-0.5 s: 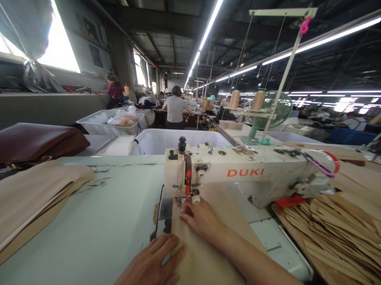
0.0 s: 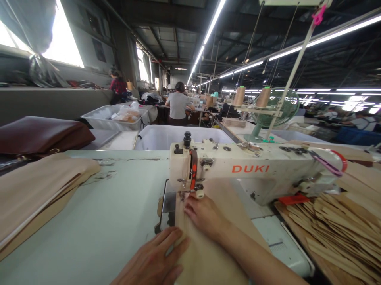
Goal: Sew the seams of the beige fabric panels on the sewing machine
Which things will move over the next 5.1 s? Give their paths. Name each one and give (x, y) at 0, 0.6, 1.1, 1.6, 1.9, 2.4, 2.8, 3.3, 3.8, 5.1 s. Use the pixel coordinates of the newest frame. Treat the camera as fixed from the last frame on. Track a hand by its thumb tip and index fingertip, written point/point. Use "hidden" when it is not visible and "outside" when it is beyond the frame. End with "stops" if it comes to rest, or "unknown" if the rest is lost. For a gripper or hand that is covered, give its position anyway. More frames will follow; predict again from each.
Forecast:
beige fabric panel with zipper: (217, 237) (216, 234) (217, 236) (215, 212) (214, 203) (213, 198) (213, 197) (212, 197) (204, 214) (231, 229)
left hand: (173, 263)/(193, 244) (171, 259)/(193, 240) (175, 262)/(193, 242) (183, 265)/(193, 233) (178, 252)/(188, 221) (179, 242)/(188, 211) (182, 239)/(189, 206) (182, 240)/(189, 204) (182, 225)/(189, 205) (174, 231)/(183, 205)
right hand: (185, 208)/(185, 210) (188, 206)/(189, 206) (189, 195)/(190, 193) (192, 225)/(182, 216) (192, 215)/(183, 205) (191, 211)/(185, 206) (192, 208)/(184, 200) (193, 210)/(184, 200) unknown

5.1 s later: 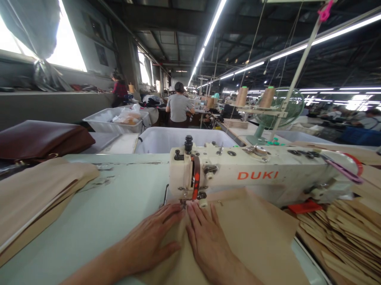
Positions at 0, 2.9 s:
left hand: (176, 243)/(186, 214) outside
right hand: (188, 226)/(186, 206) outside

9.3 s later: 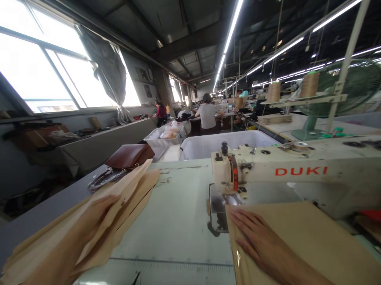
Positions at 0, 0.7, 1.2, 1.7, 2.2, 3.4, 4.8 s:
beige fabric panel with zipper: (289, 245) (309, 266) (313, 281) (317, 271) (318, 267) (317, 264) (313, 263)
beige fabric panel with slit: (86, 222) (189, 235) (185, 252) (202, 254) (208, 244) (207, 239) (207, 243)
left hand: (123, 195)/(126, 200) (210, 204)/(210, 191) (204, 211)/(201, 211) (225, 222)/(227, 208) (213, 205)/(215, 202) (228, 227)/(226, 211) (237, 252)/(236, 222)
right hand: (237, 240)/(229, 216) (238, 241)/(230, 215) (238, 240)/(231, 215) (241, 240)/(231, 219) (244, 247)/(233, 223) (246, 252)/(231, 228) (252, 218)/(239, 209)

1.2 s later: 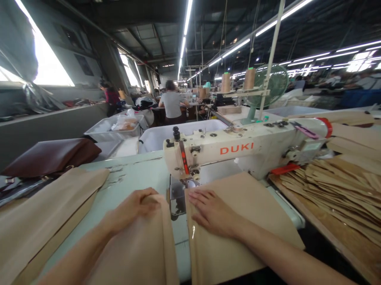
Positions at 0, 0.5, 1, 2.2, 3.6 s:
beige fabric panel with zipper: (241, 226) (244, 217) (245, 215) (244, 213) (241, 214)
beige fabric panel with slit: (136, 249) (158, 242) (162, 231) (162, 226) (162, 231)
left hand: (159, 201)/(157, 202) (182, 204)/(184, 192) (167, 192)/(170, 189) (185, 208)/(183, 195) (191, 227)/(191, 202)
right hand: (192, 216)/(187, 197) (194, 215)/(187, 201) (197, 220)/(188, 204) (198, 224)/(186, 208) (203, 194)/(193, 189)

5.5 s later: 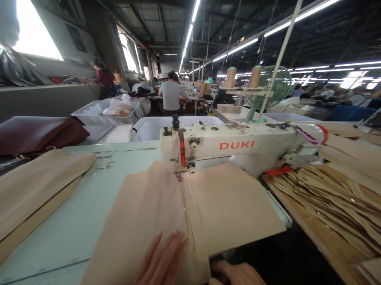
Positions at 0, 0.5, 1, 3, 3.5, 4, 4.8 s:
beige fabric panel with zipper: hidden (234, 207) (231, 205) (228, 194) (222, 185) stops
beige fabric panel with slit: (149, 230) (139, 243) (139, 231) (149, 209) (150, 197) (150, 199) (150, 205)
left hand: (181, 275)/(191, 245) (164, 266)/(174, 232) (161, 255)/(168, 232) unknown

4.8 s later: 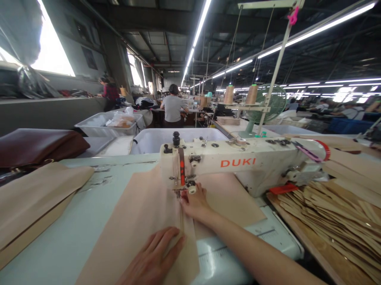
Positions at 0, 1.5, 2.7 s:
beige fabric panel with zipper: (223, 203) (222, 201) (215, 190)
beige fabric panel with slit: (146, 228) (145, 222) (148, 199)
left hand: outside/(191, 241) (174, 261)/(189, 235) (182, 245)/(183, 209)
right hand: (182, 198)/(183, 197) (186, 211)/(181, 210) (192, 207)/(179, 201)

